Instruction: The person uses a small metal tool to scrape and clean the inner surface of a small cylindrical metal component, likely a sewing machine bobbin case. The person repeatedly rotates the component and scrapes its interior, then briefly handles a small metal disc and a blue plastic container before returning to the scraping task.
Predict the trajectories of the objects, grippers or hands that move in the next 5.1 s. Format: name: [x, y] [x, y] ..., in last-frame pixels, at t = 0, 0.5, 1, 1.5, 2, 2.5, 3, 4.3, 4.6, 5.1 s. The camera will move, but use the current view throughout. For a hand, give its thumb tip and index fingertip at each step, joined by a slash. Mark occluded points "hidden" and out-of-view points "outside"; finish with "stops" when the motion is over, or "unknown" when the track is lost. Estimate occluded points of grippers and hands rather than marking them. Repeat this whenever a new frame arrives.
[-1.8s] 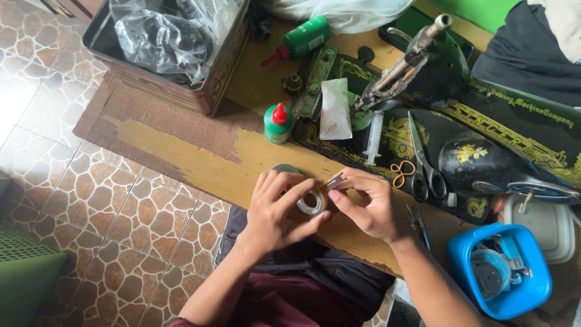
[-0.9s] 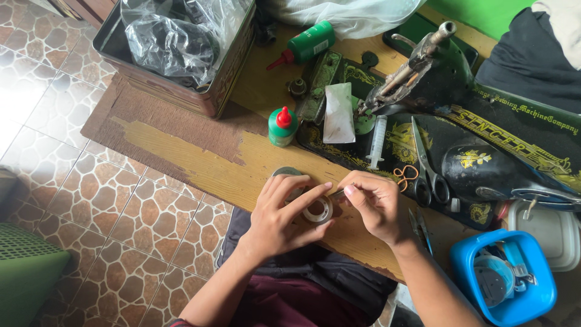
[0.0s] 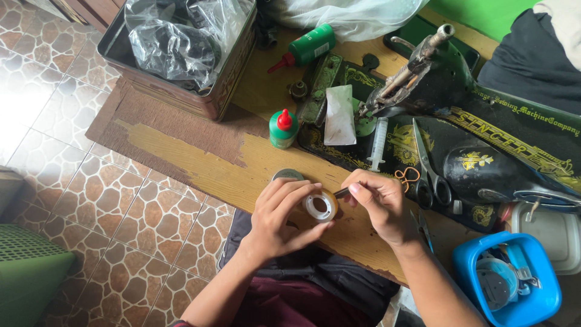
small yellow tape roll with white core: [320, 205] [320, 200] [317, 201] [309, 197] [305, 193] [306, 196] [307, 197] [307, 200] [309, 201] [318, 197]
small flat metal tool: [341, 192] [345, 178] [332, 190] [321, 189] [313, 190] [321, 189] [316, 195] [312, 194] hidden hidden
left hand: [329, 221]/[315, 185] [327, 217]/[313, 179] [325, 218]/[307, 180] [321, 212]/[299, 179] [315, 205]/[293, 183] [316, 204]/[290, 193] [317, 208]/[291, 196] [311, 211]/[304, 184] [312, 209]/[299, 189] [317, 209]/[309, 185]
right hand: [354, 187]/[343, 195] [358, 179]/[347, 171] [339, 202]/[341, 194] [330, 195]/[331, 195] [324, 202]/[326, 202] [329, 198]/[329, 192] [321, 200]/[323, 199] [319, 213]/[318, 198] [314, 218]/[318, 200] [326, 205]/[329, 190]

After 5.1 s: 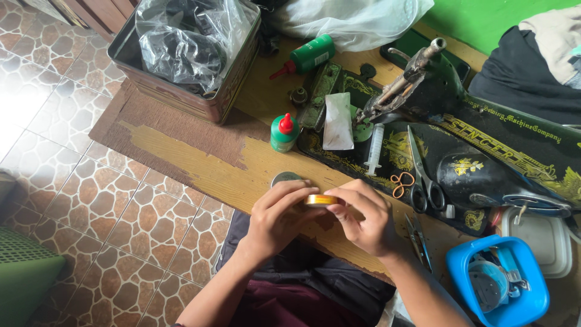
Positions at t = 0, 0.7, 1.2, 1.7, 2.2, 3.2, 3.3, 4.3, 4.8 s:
left hand: [320, 212]/[312, 187] [311, 215]/[301, 185] [316, 217]/[314, 181] [315, 212]/[312, 175] [327, 218]/[312, 171] [322, 211]/[315, 175] [322, 209]/[312, 173] [330, 214]/[326, 180] [331, 219]/[322, 183]
right hand: [329, 207]/[331, 193] [329, 211]/[332, 204] [336, 201]/[344, 208] [346, 191]/[347, 205] [345, 189]/[346, 201] [346, 188]/[347, 203] [345, 191]/[348, 204] [334, 204]/[338, 204] [334, 202]/[331, 191]

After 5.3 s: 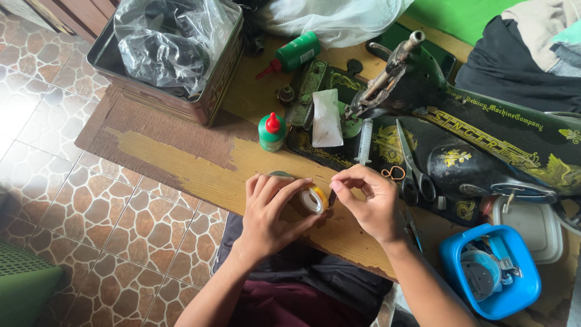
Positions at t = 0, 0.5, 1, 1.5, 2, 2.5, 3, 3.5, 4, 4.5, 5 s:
small flat metal tool: [332, 196] [334, 193] [338, 172] [330, 187] [321, 190] [307, 195] [307, 199] [309, 200] [310, 201] hidden hidden
left hand: [318, 215]/[307, 179] [307, 208]/[313, 181] [313, 210]/[304, 174] [314, 212]/[298, 178] [313, 212]/[298, 178] [316, 222]/[296, 181] [317, 226]/[296, 184] [313, 222]/[291, 196] [313, 220]/[291, 200] [304, 207]/[297, 183] [298, 206]/[292, 191]
right hand: [334, 187]/[333, 181] [339, 181]/[338, 177] [358, 170]/[358, 168] [348, 184]/[341, 179] [341, 194]/[332, 187] [321, 208]/[315, 198] [323, 210]/[314, 200] [324, 213]/[320, 197] [322, 206]/[320, 193] [325, 202]/[323, 192] [313, 208]/[318, 194]

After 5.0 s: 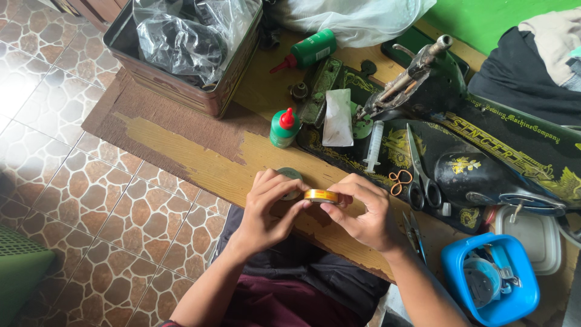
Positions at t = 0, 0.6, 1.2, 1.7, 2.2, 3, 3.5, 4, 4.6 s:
left hand: [308, 203]/[303, 187] [308, 206]/[307, 187] [308, 201]/[308, 186] [314, 215]/[305, 185] [312, 206]/[295, 170] [316, 214]/[307, 176] [319, 215]/[295, 184] [318, 215]/[301, 176] [320, 219]/[300, 180]
right hand: [323, 205]/[328, 191] [326, 203]/[329, 190] [328, 203]/[330, 188] [335, 202]/[326, 194] [340, 201]/[339, 179] [344, 191]/[344, 180] [337, 201]/[337, 191] [346, 184]/[345, 171] [340, 197]/[346, 196]

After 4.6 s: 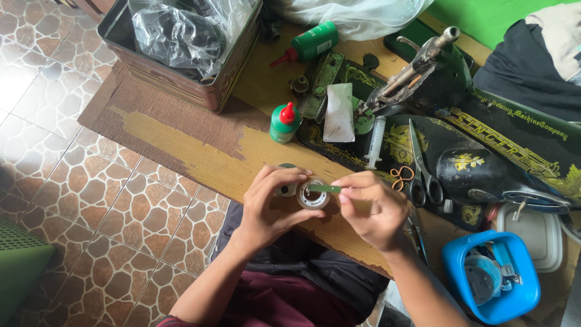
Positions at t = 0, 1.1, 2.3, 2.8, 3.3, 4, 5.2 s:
small yellow tape roll with white core: [313, 193] [313, 192] [316, 197] [324, 199] [328, 192] [319, 186] [321, 192]
small flat metal tool: [326, 189] [316, 192] [316, 195] [324, 192] [329, 189] [336, 186] [340, 196]
left hand: [321, 215]/[301, 176] [319, 215]/[304, 181] [320, 224]/[306, 190] [312, 205]/[313, 186] [325, 212]/[314, 175] [319, 207]/[314, 168] [310, 200]/[308, 182]
right hand: [341, 193]/[348, 192] [332, 203]/[329, 192] [329, 205]/[323, 192] [333, 201]/[335, 188] [334, 197]/[342, 191] [347, 190]/[342, 179] [337, 204]/[339, 179]

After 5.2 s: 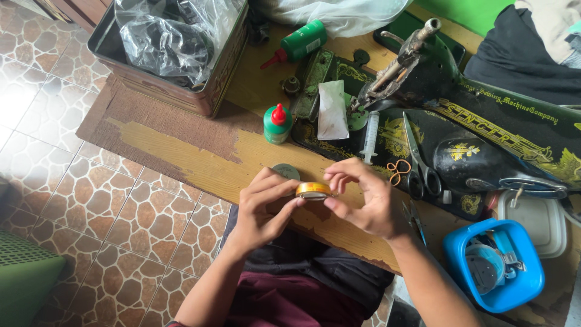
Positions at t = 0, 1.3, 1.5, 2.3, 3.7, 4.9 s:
left hand: [303, 200]/[300, 182] [302, 204]/[300, 187] [306, 205]/[303, 187] [313, 208]/[304, 176] [313, 214]/[303, 191] [305, 197]/[299, 184]
right hand: [330, 202]/[330, 177] [324, 205]/[321, 190] [326, 202]/[320, 189] [330, 205]/[325, 174] [315, 221]/[322, 178] [322, 203]/[328, 196]

